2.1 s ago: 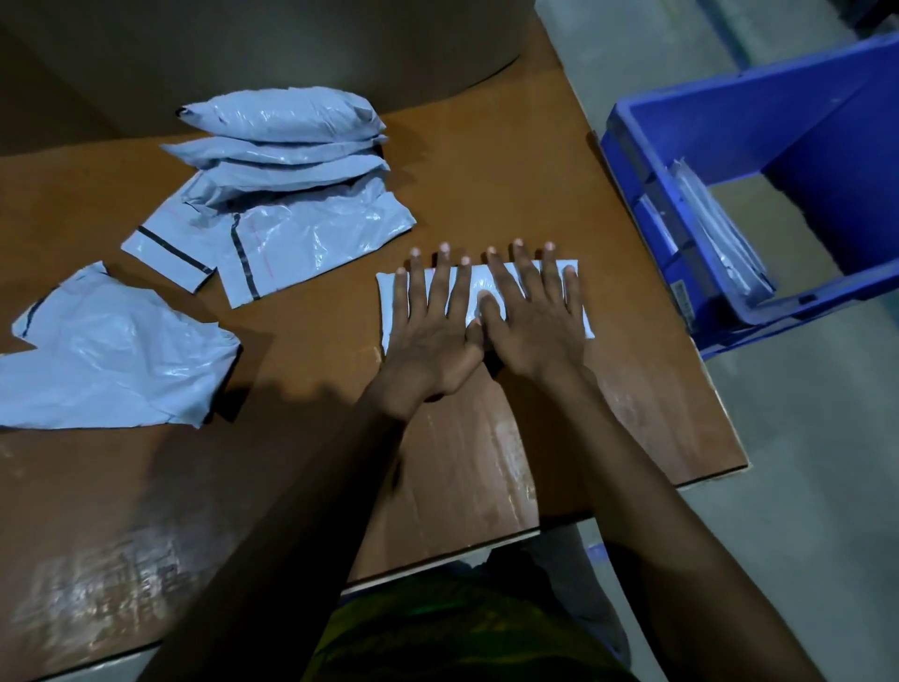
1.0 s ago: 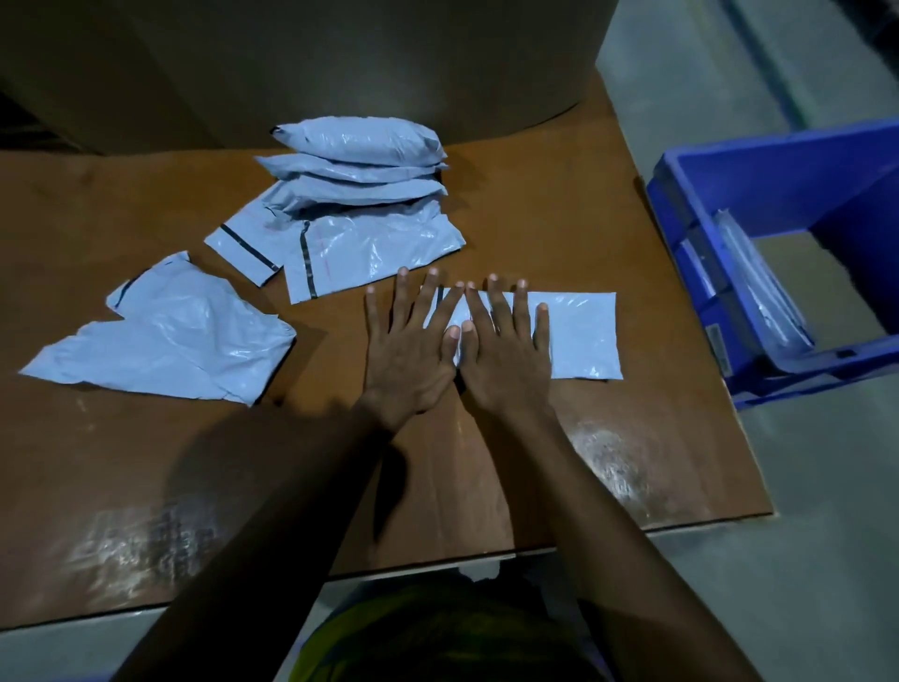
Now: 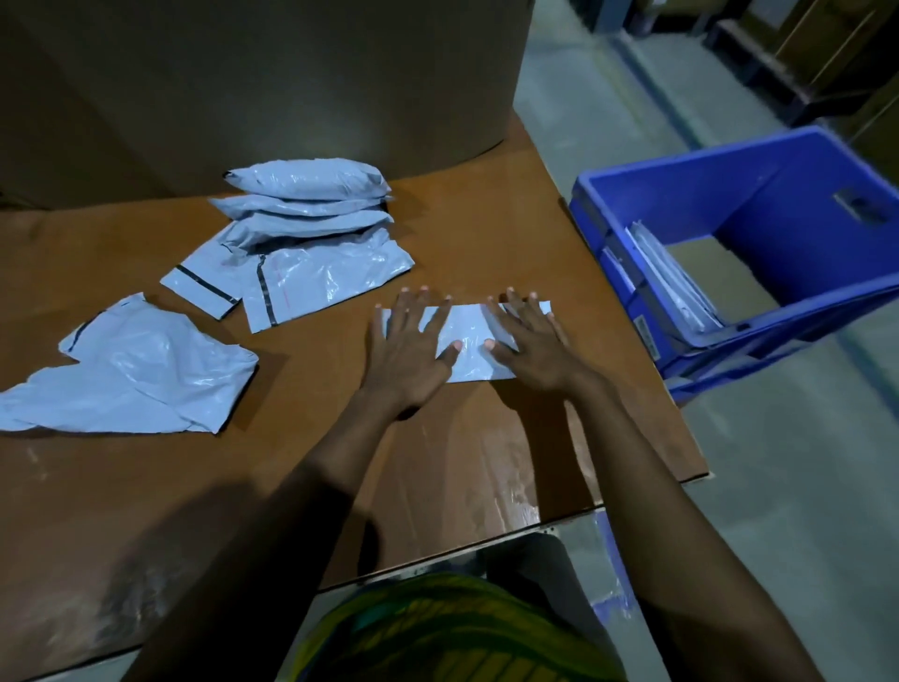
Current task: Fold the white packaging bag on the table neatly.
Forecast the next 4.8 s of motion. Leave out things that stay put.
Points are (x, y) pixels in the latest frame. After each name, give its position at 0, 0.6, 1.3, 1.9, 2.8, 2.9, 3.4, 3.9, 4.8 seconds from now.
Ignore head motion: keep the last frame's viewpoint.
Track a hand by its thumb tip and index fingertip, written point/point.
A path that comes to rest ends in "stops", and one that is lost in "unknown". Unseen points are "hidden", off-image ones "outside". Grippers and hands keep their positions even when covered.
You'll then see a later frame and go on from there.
white packaging bag: (471, 342) (467, 304) (471, 336) (471, 343) (464, 344) (466, 344) (463, 342) (472, 346) (476, 347)
left hand: (454, 340)/(446, 296) (382, 334)/(414, 305) (440, 379)/(448, 356) (453, 356)/(450, 316) (399, 339)/(387, 307) (394, 341)/(384, 311) (410, 334)/(398, 306) (459, 349)/(447, 311) (420, 339)/(416, 308)
right hand: (486, 340)/(491, 297) (548, 318)/(520, 299) (490, 358)/(492, 354) (479, 348)/(478, 313) (450, 340)/(451, 309) (427, 344)/(426, 312) (457, 336)/(462, 302) (486, 346)/(492, 309) (436, 347)/(439, 312)

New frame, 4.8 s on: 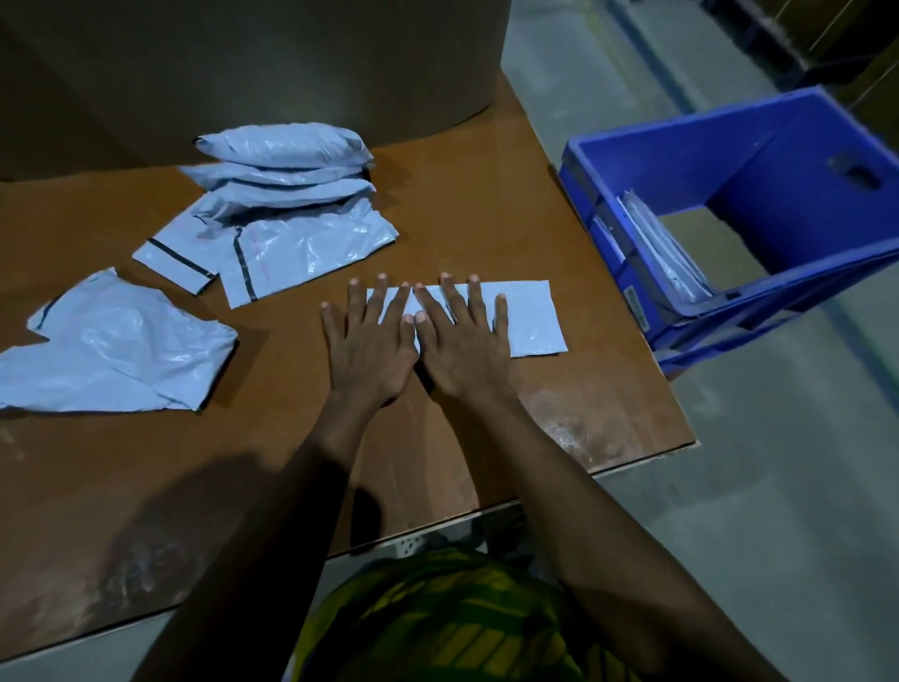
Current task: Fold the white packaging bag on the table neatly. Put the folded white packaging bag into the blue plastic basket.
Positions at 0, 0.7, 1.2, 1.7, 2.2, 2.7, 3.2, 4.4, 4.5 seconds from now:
white packaging bag: (462, 319) (463, 322) (464, 330) (482, 321) (742, 168) (677, 250) (669, 270) hidden hidden
left hand: (405, 312)/(401, 280) (450, 330)/(436, 289) (435, 351)/(416, 274) (435, 305)/(429, 293) (670, 126)/(676, 123) (630, 209)/(635, 214) (647, 252)/(636, 245) (558, 172)/(570, 159) (469, 210)/(478, 189)
right hand: (421, 320)/(424, 284) (475, 321)/(484, 285) (481, 346)/(491, 261) (543, 306)/(554, 306) (818, 188)/(819, 175) (713, 244)/(717, 242) (678, 259)/(675, 275) (630, 181)/(613, 176) (530, 209)/(515, 200)

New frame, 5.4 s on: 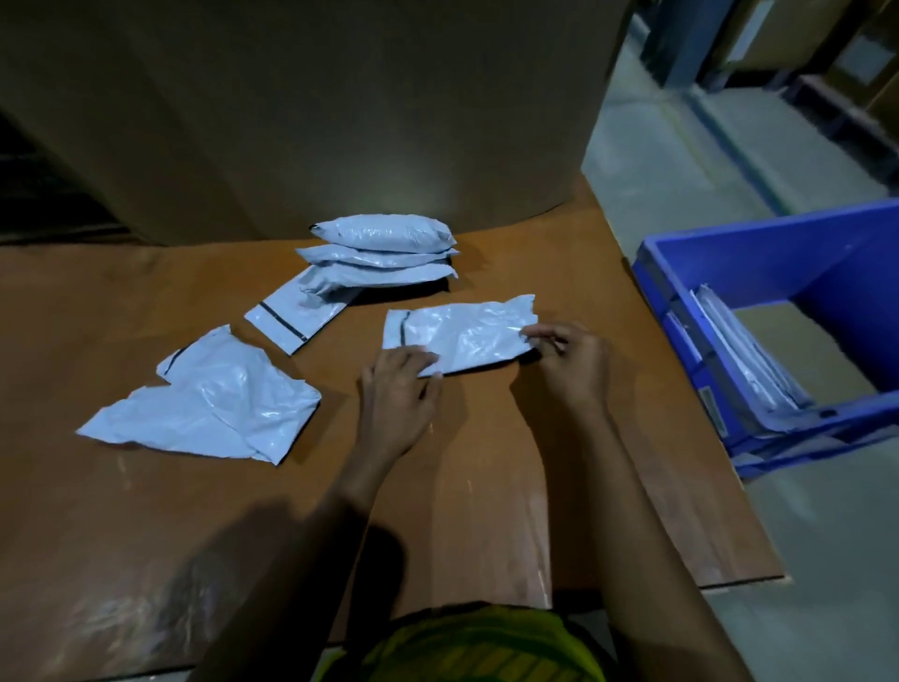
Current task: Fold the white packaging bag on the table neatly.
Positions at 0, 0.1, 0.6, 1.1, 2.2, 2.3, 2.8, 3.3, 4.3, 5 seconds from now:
white packaging bag: (461, 335) (506, 349) (531, 364) (532, 367) (543, 372) (542, 374) (539, 372) (537, 374) (534, 365) (540, 364)
left hand: (434, 377)/(435, 363) (471, 395)/(474, 381) (516, 368)/(514, 327) (513, 368)/(502, 326) (475, 362)/(470, 327) (471, 361)/(467, 325) (532, 367)/(530, 324) (535, 370)/(534, 333) (531, 381)/(541, 362) (473, 393)/(490, 376)
right hand: (537, 343)/(523, 332) (587, 360)/(577, 346) (540, 370)/(543, 345) (529, 358)/(555, 325) (513, 365)/(514, 333) (513, 369)/(513, 335) (558, 364)/(564, 329) (553, 365)/(563, 331) (573, 373)/(574, 370) (536, 383)/(535, 375)

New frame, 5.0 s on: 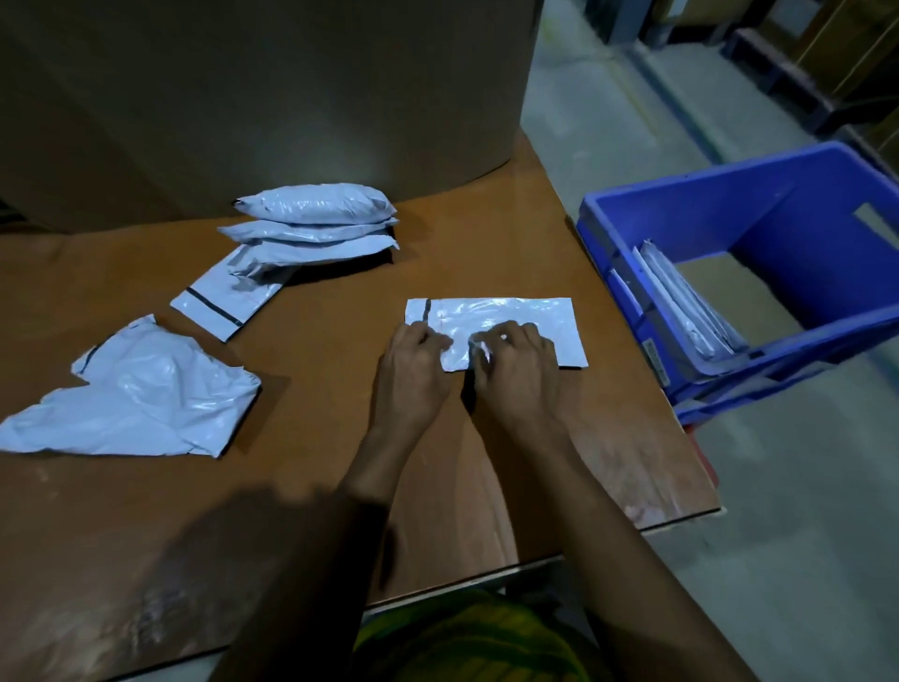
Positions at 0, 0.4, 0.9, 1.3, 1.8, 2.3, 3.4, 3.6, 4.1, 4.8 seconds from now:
left hand: (424, 364)/(441, 346) (410, 342)/(417, 317) (427, 348)/(422, 314) (472, 338)/(465, 298) (475, 335)/(466, 294) (462, 329)/(453, 300) (458, 348)/(465, 337) (434, 351)/(451, 340) (457, 328)/(460, 292) (461, 330)/(462, 294)
right hand: (486, 349)/(485, 342) (462, 345)/(460, 324) (440, 333)/(446, 297) (494, 336)/(501, 298) (492, 330)/(500, 297) (520, 330)/(520, 288) (497, 342)/(498, 338) (475, 336)/(477, 325) (495, 341)/(486, 323) (484, 333)/(491, 298)

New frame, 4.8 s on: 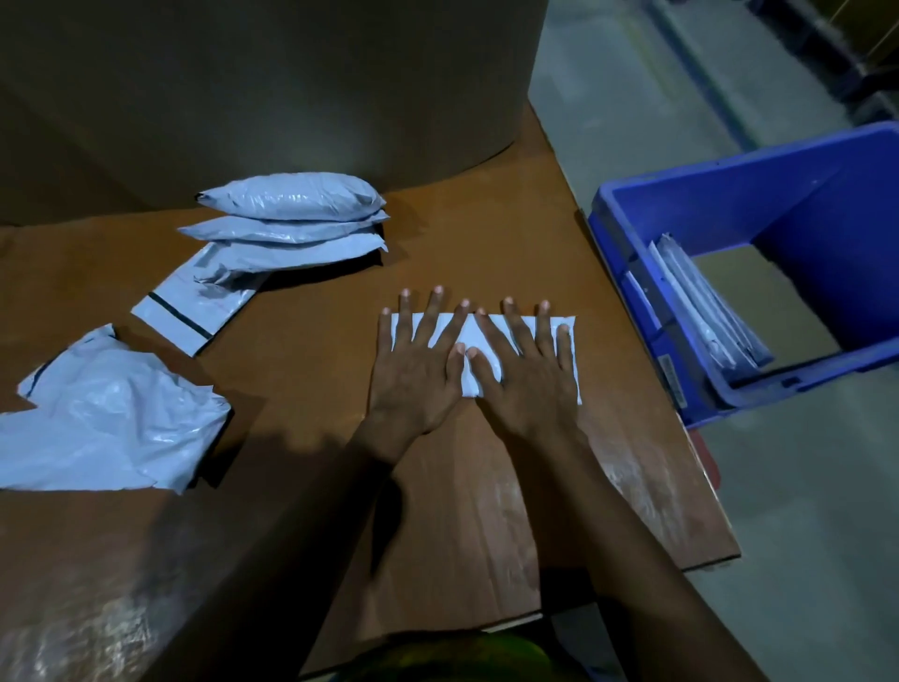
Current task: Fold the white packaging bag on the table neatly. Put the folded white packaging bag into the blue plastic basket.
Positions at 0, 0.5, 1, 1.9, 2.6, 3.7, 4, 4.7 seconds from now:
white packaging bag: (480, 356) (478, 356) (481, 355) (475, 358) (489, 375) (738, 307) (733, 313) (726, 331)
left hand: (456, 346)/(458, 303) (439, 336)/(432, 296) (442, 345)/(437, 301) (414, 353)/(404, 312) (465, 369)/(450, 341) (697, 264)/(713, 267) (698, 263)/(709, 270) (729, 264)/(722, 268)
right hand: (481, 350)/(490, 309) (469, 343)/(480, 303) (470, 343)/(468, 304) (435, 357)/(443, 313) (521, 357)/(550, 330) (761, 296)/(769, 290) (759, 308)/(760, 322) (724, 299)/(725, 323)

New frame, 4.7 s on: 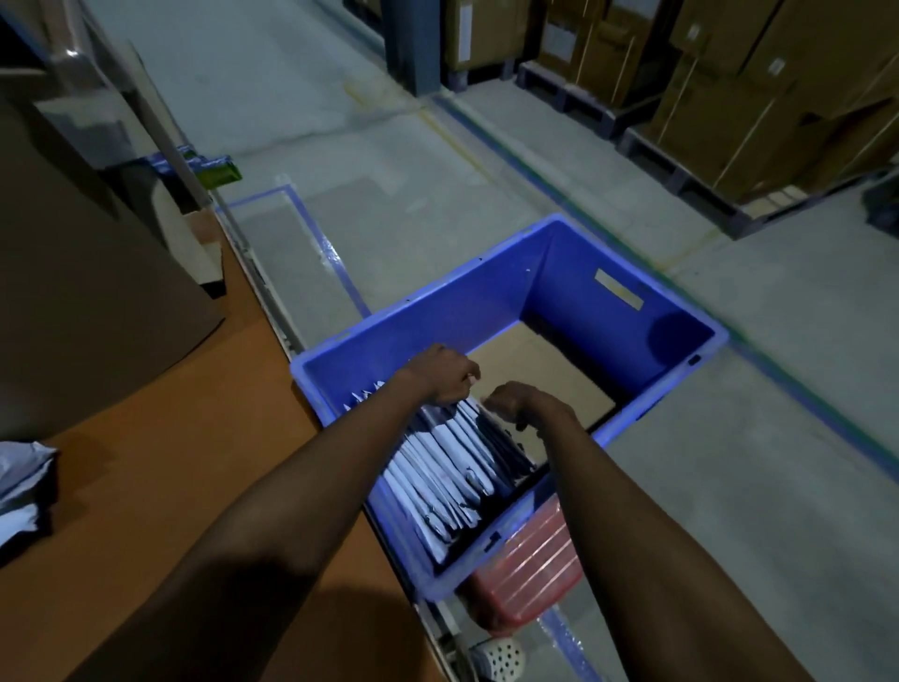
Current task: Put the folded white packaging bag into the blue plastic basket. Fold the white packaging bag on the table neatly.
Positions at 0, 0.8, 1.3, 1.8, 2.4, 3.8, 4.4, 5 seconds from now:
white packaging bag: outside outside outside outside (182, 681) (194, 666) (198, 648) (201, 649)
left hand: (469, 375)/(473, 373) outside outside outside (65, 660)/(98, 623) (202, 681)/(158, 607) (177, 648)/(169, 586) (241, 623)/(246, 603)
right hand: (484, 404)/(496, 424) outside (24, 555)/outside (30, 550)/(11, 538) (278, 584)/(284, 541) (219, 654)/(252, 561) (205, 639)/(226, 562) (277, 604)/(276, 581)

